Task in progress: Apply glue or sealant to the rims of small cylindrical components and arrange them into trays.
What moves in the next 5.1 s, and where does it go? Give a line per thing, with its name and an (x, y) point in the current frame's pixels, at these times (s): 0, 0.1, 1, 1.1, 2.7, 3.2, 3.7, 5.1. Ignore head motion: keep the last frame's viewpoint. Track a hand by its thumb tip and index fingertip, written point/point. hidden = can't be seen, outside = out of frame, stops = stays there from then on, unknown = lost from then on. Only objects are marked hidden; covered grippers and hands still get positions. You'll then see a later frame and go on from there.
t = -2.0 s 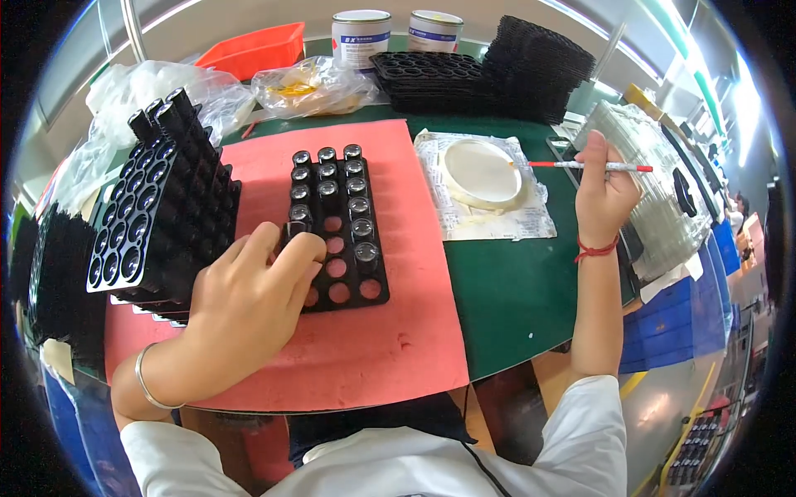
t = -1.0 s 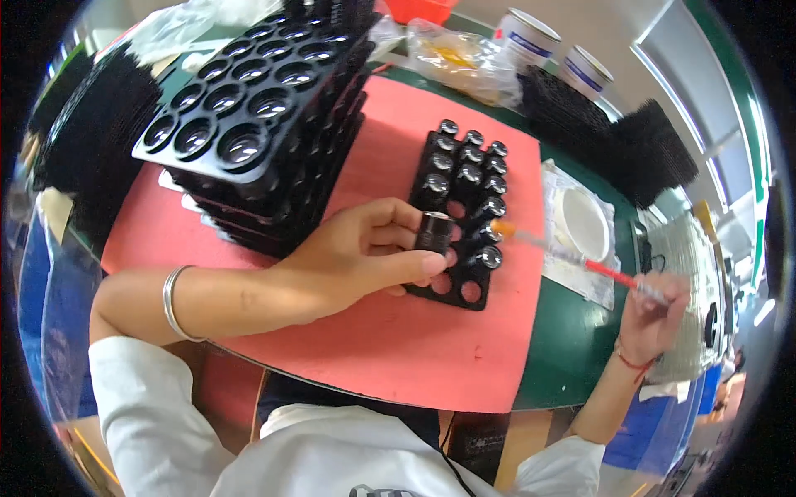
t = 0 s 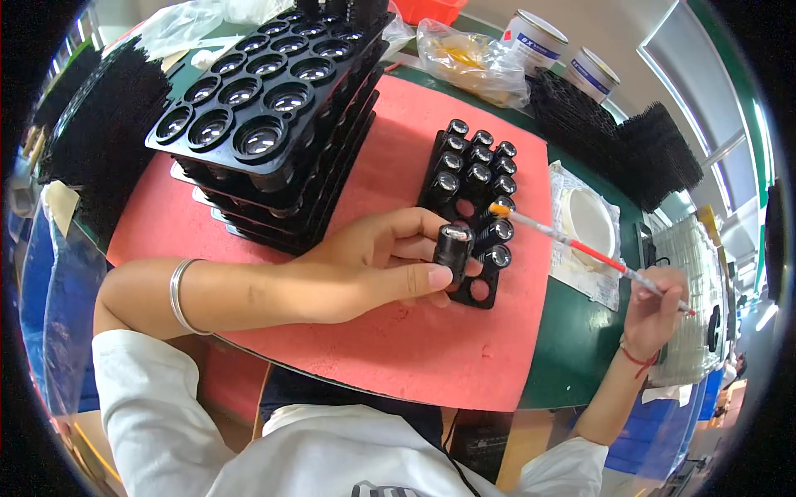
red and white paintbrush: (592, 253) (607, 244) (636, 203) (641, 205) hidden (686, 283) (673, 267) (610, 251)
black cylindrical lens component: (451, 252) (467, 280) (329, 0) outside hidden hidden hidden (334, 2)
black cylindrical lens component: (495, 260) (495, 260) (495, 260) (495, 260) (444, 331) (463, 315) (472, 292) (494, 242)
left hand: (451, 279)/(462, 246) (445, 326)/(460, 274) (320, 16)/(300, 9) (313, 18)/(293, 14) (423, 331)/(447, 306) (450, 332)/(468, 298) (465, 316)/(474, 279) (487, 261)/(499, 243)
right hand: (677, 293)/(656, 287) (689, 289)/(668, 286) (693, 259)/(680, 245) (693, 260)/(681, 245) (716, 250)/(695, 243) (704, 273)/(688, 270) (710, 271)/(694, 266) (694, 274)/(676, 271)

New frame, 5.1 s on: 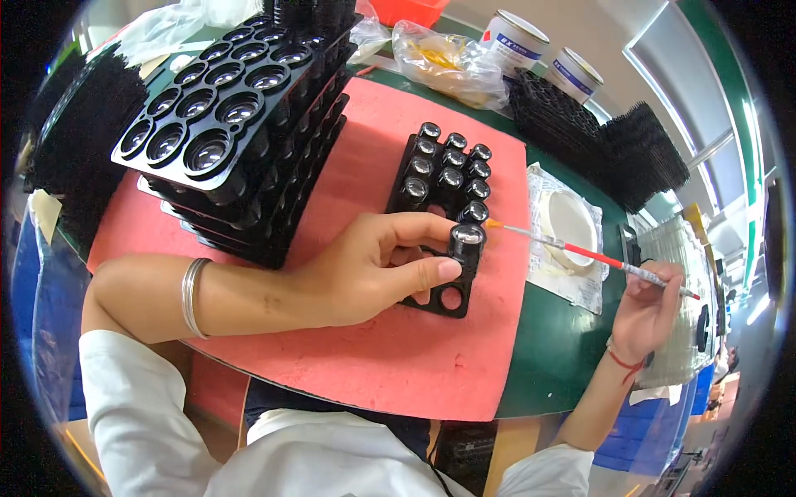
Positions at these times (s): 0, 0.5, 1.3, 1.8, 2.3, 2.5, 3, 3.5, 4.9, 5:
red and white paintbrush: (592, 255) (615, 240) (610, 241) (633, 233) (658, 269) (661, 274) (645, 262) (587, 253) (607, 220) (607, 219)
black cylindrical lens component: (465, 250) (420, 64) (261, 9) stops
black cylindrical lens component: (413, 193) (413, 193) (413, 193) (413, 193) (413, 193) (414, 180) (435, 224) (438, 214) (491, 294) (509, 383)
left hand: (456, 271)/(470, 251) (340, 114)/(349, 19) (264, 24)/(248, 14) (396, 364)/(438, 282) (398, 264)/(422, 204) (410, 257)/(435, 196) (425, 242)/(441, 205) (441, 239)/(447, 215) (472, 335)/(479, 279) (450, 413)/(500, 317)
right hand: (681, 277)/(663, 275) (687, 282)/(671, 276) (680, 271)/(663, 266) (681, 268)/(667, 249) (686, 277)/(673, 266) (679, 268)/(668, 263) (682, 262)/(662, 257) (683, 291)/(665, 282) (675, 269)/(658, 255) (673, 270)/(658, 255)

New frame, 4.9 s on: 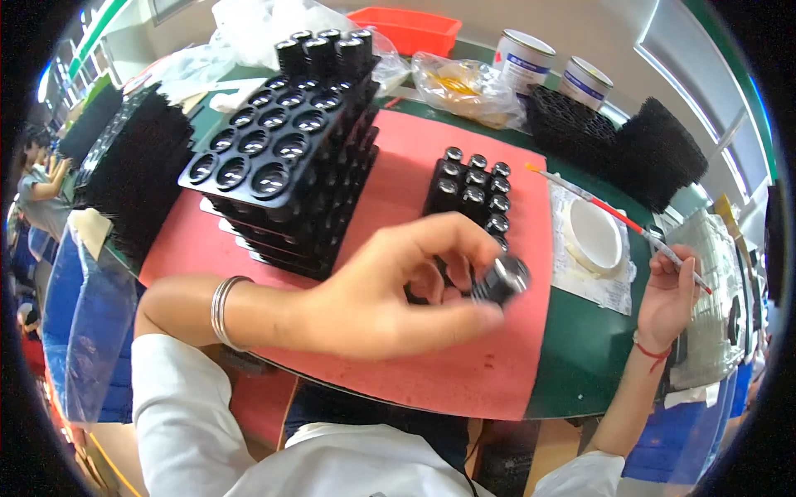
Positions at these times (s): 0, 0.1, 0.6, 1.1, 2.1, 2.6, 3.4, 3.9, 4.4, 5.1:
red and white paintbrush: (624, 221) (625, 220) (622, 223) (619, 227) (665, 249) (658, 248) (612, 242) (602, 251) (611, 246) (628, 223)
black cylindrical lens component: (500, 282) (505, 343) (321, 69) (343, 68) stops
black cylindrical lens component: (498, 250) (498, 250) (498, 250) (498, 250) (498, 250) (495, 236) (480, 215) (483, 218) (480, 223) (291, 55)
left hand: (486, 318)/(492, 272) (461, 374)/(497, 290) (320, 86)/(312, 63) (338, 89)/(323, 70) (477, 302)/(509, 258) (480, 292)/(503, 256) (481, 233)/(482, 222) (483, 237)/(483, 226) (483, 243)/(491, 225) (292, 74)/(287, 52)
right hand: (694, 261)/(677, 248) (693, 262)/(677, 249) (686, 261)/(672, 249) (685, 260)/(669, 250) (687, 253)/(675, 245) (685, 243)/(662, 248) (701, 282)/(680, 272) (685, 286)/(664, 273) (686, 277)/(667, 270) (692, 264)/(676, 253)

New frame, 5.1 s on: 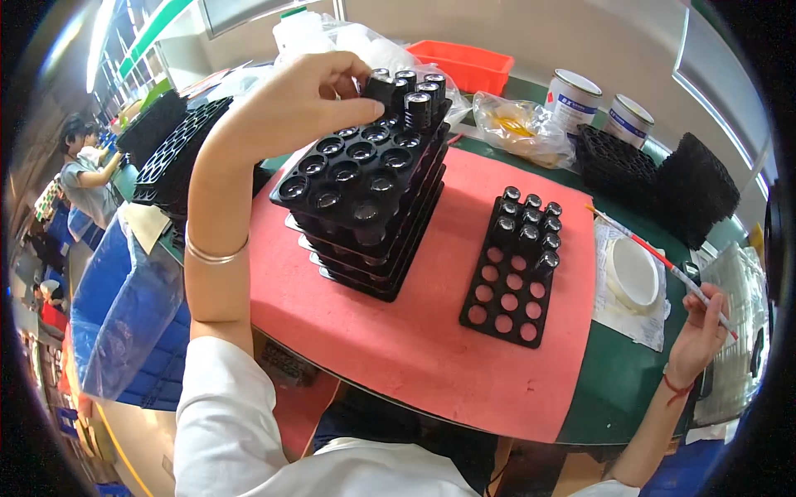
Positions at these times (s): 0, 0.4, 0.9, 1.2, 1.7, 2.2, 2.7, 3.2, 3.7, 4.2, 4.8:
red and white paintbrush: (664, 261) (666, 267) (675, 263) (687, 262) (696, 278) (685, 280) (677, 276) (657, 280) (650, 281) (655, 272) (675, 259)
black cylindrical lens component: (377, 94) (389, 104) stops
black cylindrical lens component: (547, 262) (547, 262) (547, 262) (547, 262) (556, 271) (542, 292) (546, 276) (553, 259) (550, 258) (551, 260) (395, 63)
left hand: (379, 114)/(371, 90) (388, 120)/(370, 104) (468, 234)/(483, 194) (526, 330)/(561, 280) (540, 312)/(561, 295) (538, 313)/(546, 278) (545, 294)/(552, 267) (546, 281)/(549, 268) (545, 278)/(548, 262) (549, 284)/(552, 264) (397, 101)/(390, 64)
right hand: (719, 297)/(705, 288) (719, 301)/(707, 292) (715, 293)/(701, 282) (719, 285)/(708, 273) (711, 275)/(701, 274) (704, 276)/(687, 280) (733, 280)/(715, 282) (732, 301)/(714, 300) (720, 300)/(703, 297) (720, 290)/(704, 288) (727, 291)/(714, 286)

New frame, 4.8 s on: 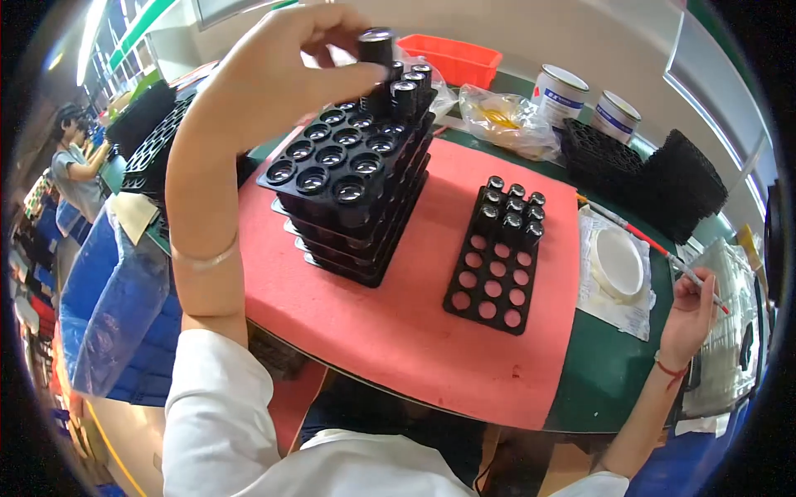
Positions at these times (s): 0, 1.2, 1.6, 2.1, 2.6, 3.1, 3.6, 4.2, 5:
red and white paintbrush: (657, 247) (673, 247) (685, 257) (702, 303) (692, 297) (668, 278) (646, 252) (616, 268) (646, 245)
black cylindrical lens component: (376, 52) (346, 92) stops
black cylindrical lens component: (488, 216) (488, 216) (488, 216) (481, 208) (510, 220) (513, 250) (514, 240) (514, 244) (545, 281)
left hand: (376, 87)/(371, 53) (353, 63)/(325, 40) (497, 283)/(519, 230) (476, 251)/(485, 217) (497, 252)/(507, 219) (510, 266)/(510, 234) (513, 253)/(516, 245) (516, 259)/(511, 249) (522, 302)/(535, 259)
right hand: (712, 278)/(698, 274) (717, 277)/(701, 260) (720, 278)/(703, 266) (722, 289)/(706, 293) (733, 284)/(710, 292) (718, 272)/(700, 274) (713, 279)/(697, 280) (694, 291)/(678, 288) (709, 283)/(694, 278)

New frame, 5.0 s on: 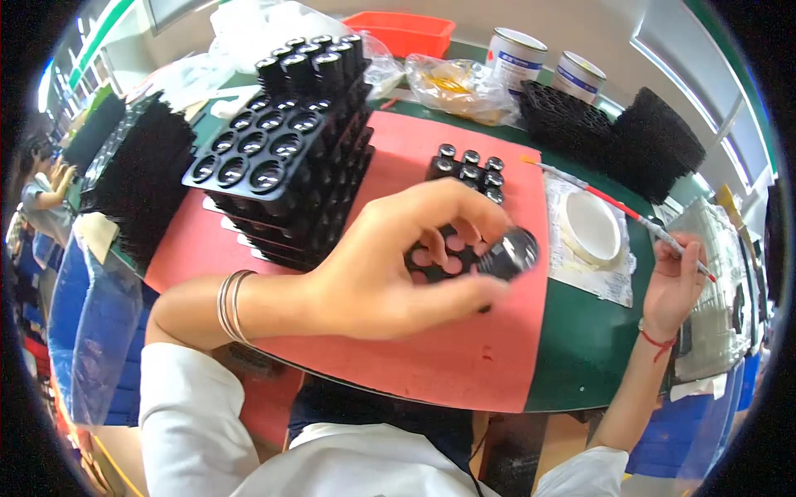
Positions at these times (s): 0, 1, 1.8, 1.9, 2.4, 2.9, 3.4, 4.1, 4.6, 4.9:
red and white paintbrush: (624, 209) (623, 204) (655, 230) (662, 246) (670, 263) (654, 234) (600, 234) (607, 231) (634, 225) (623, 213)
black cylindrical lens component: (507, 256) (321, 83) stops
black cylindrical lens component: (469, 185) (469, 185) (469, 185) (469, 185) (476, 223) (473, 216) (480, 213) (476, 207) (496, 132) (283, 81)
left hand: (482, 282)/(493, 232) (314, 101)/(299, 78) (473, 255)/(479, 200) (473, 253)/(476, 197) (470, 246)/(476, 237) (479, 230)/(475, 208) (482, 230)/(479, 213) (479, 225)/(482, 204) (390, 171)/(399, 57) (270, 92)/(268, 61)
right hand: (697, 249)/(681, 243) (690, 244)/(677, 235) (702, 246)/(683, 236) (708, 251)/(688, 243) (715, 249)/(688, 257) (721, 248)/(703, 257) (694, 252)/(670, 255) (686, 250)/(665, 251) (698, 248)/(679, 252) (694, 243)/(677, 245)

